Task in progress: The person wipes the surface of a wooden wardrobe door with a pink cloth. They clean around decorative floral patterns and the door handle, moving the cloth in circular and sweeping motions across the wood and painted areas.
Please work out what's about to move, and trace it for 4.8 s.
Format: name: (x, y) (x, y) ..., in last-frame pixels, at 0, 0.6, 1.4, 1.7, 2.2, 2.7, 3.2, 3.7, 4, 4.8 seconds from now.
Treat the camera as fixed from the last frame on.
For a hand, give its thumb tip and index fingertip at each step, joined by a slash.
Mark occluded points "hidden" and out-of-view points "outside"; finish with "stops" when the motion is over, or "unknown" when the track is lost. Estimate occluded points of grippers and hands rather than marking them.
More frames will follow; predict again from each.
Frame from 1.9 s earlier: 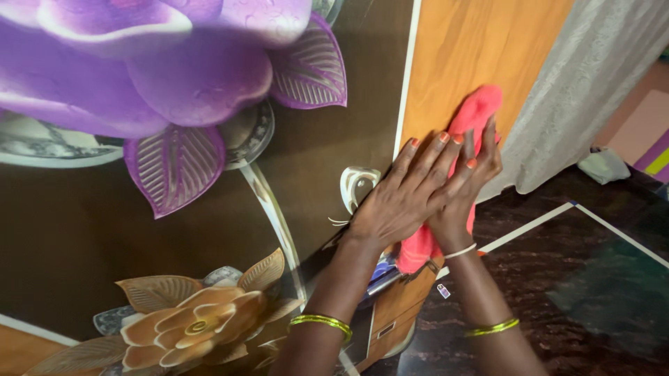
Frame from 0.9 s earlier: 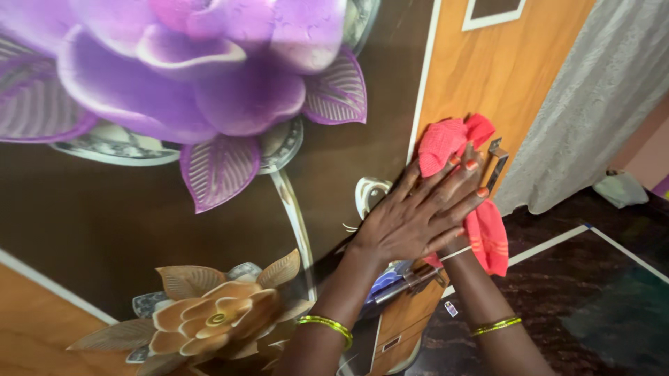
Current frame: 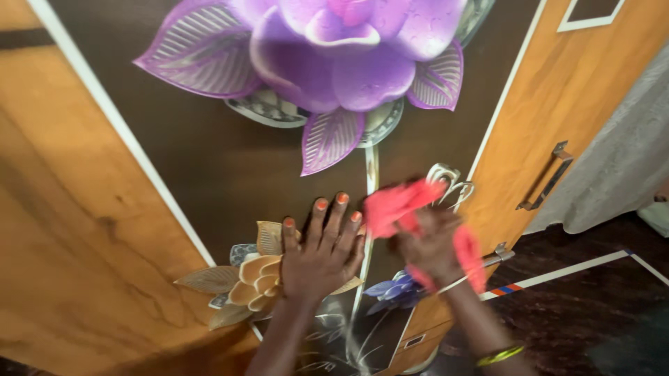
pink cloth: (423, 221) (354, 131) (167, 190) (299, 235) (348, 259) (331, 218) (277, 261) (278, 124) (37, 124) outside
left hand: (357, 238)/(353, 207) (334, 257)/(328, 221) (147, 276)/(85, 242) (152, 264)/(117, 233) (166, 263)/(147, 226) (150, 268)/(120, 237) (174, 307)/(96, 282) (163, 277)/(118, 250) (146, 304)/(99, 293) outside
right hand: (405, 232)/(402, 213) (338, 149)/(325, 110) (131, 219)/(82, 179) (277, 243)/(264, 221) (331, 248)/(361, 229) (304, 242)/(296, 212) (241, 290)/(217, 270) (255, 135)/(238, 77) (41, 136)/outside outside

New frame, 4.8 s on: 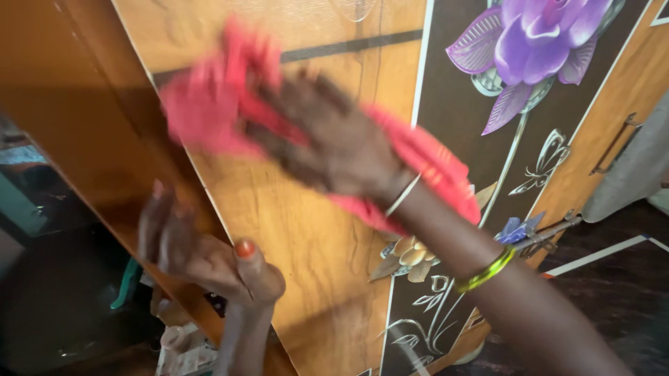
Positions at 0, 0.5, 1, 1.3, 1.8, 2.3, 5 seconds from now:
pink cloth: (298, 120) (400, 277) (523, 123) (465, 255) (524, 201) (521, 181) (465, 6)
left hand: (250, 240)/(196, 204) (438, 184)/(431, 138) (438, 192)/(434, 155) (439, 196)/(431, 159) (426, 190)/(447, 158) (430, 188)/(444, 156) (349, 197)/(326, 169)
right hand: (286, 154)/(253, 125) (368, 310)/(347, 301) (486, 153)/(488, 125) (415, 262)/(402, 249) (504, 201)/(522, 182) (500, 185)/(516, 164) outside

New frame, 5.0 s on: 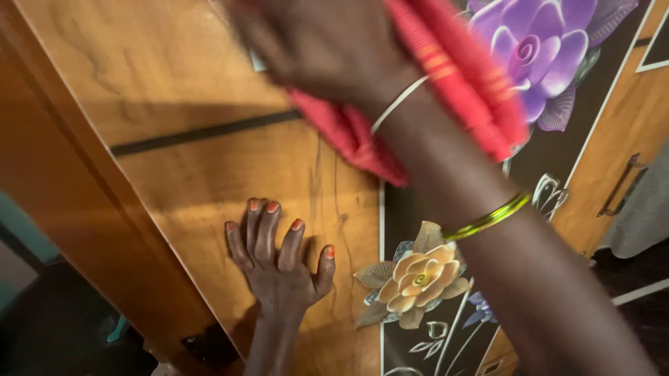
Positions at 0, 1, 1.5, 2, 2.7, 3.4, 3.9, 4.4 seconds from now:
pink cloth: (418, 68) (476, 176) (509, 219) (607, 135) (587, 199) outside outside outside
left hand: (326, 244)/(297, 220) (434, 201)/(409, 157) (448, 177)/(430, 143) (472, 199)/(481, 163) (553, 186)/(572, 150) (579, 174)/(589, 134) (622, 96)/(643, 39) (610, 150)/(635, 108)
right hand: (234, 18)/(249, 24) (434, 200)/(412, 186) (482, 236)/(470, 217) (576, 162)/(576, 137) (567, 202)/(575, 181) outside outside outside

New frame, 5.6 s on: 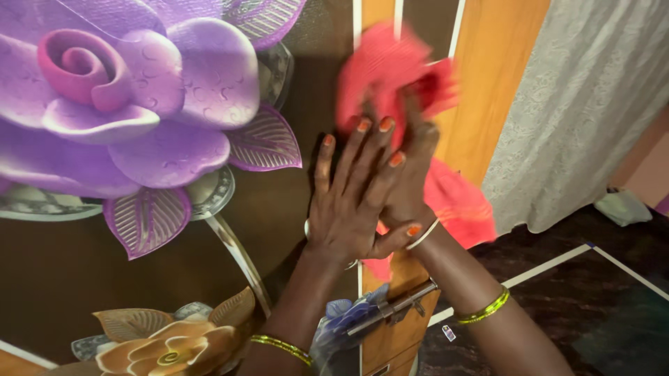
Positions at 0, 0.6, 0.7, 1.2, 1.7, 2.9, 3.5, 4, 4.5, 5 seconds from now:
pink cloth: (408, 131) (422, 210) (419, 249) (414, 236) (439, 281) (496, 208) (494, 218) (474, 201) (490, 188) (419, 276)
left hand: (421, 222)/(399, 151) (408, 202)/(391, 145) (403, 185)/(407, 137) (398, 185)/(418, 136) (413, 204)/(437, 167) (418, 206)/(442, 167) (421, 206)/(443, 168) (419, 203)/(441, 164) (422, 199)/(443, 162) (441, 232)/(461, 184)
right hand: (379, 131)/(393, 90) (370, 201)/(379, 186) (378, 235)/(390, 217) (399, 226)/(433, 193) (443, 258)/(460, 229) (500, 202)/(482, 184) (493, 201)/(473, 181) (473, 207)/(474, 184) (491, 194)/(489, 174) (397, 259)/(413, 233)

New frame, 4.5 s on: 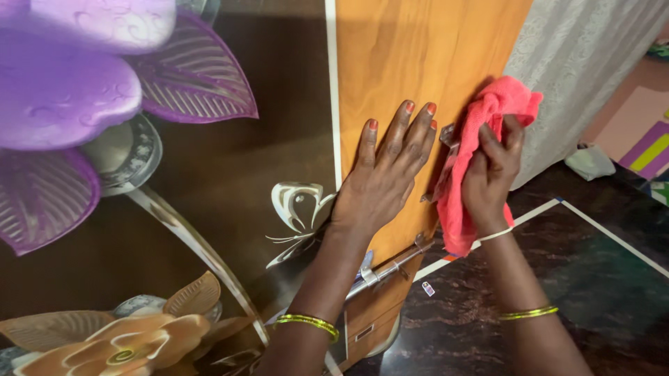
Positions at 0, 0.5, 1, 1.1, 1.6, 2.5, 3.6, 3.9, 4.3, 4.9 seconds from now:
pink cloth: (479, 151) (402, 249) (444, 170) (439, 183) (331, 262) (350, 111) (57, 249) outside outside outside
left hand: (406, 165)/(429, 120) (426, 201)/(449, 145) (394, 222)/(415, 172) (340, 245)/(346, 194) (262, 273)/(254, 237) (160, 320)/(126, 296) outside outside outside outside
right hand: (480, 158)/(478, 136) (378, 232)/(395, 203) (398, 177)/(426, 148) (404, 188)/(427, 160) (306, 276)/(313, 254) (314, 133)/(309, 87) unknown

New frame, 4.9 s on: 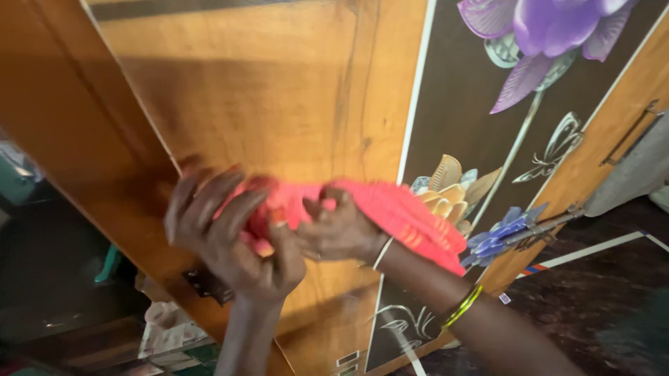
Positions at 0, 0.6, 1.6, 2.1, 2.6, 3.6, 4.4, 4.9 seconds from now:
pink cloth: (355, 214) (499, 203) (432, 242) (417, 230) (420, 206) (427, 228) (453, 208) (480, 176)
left hand: (276, 214)/(255, 191) (376, 193)/(381, 159) (373, 197)/(380, 166) (372, 204)/(377, 185) (370, 204)/(378, 185) (380, 205)/(385, 177) (405, 213)/(416, 180) (400, 211)/(406, 182)
right hand: (293, 238)/(279, 222) (483, 200)/(498, 181) (420, 242)/(425, 224) (394, 245)/(388, 231) (390, 230)/(390, 208) (402, 233)/(411, 213) (435, 203)/(444, 187) (453, 180)/(457, 162)

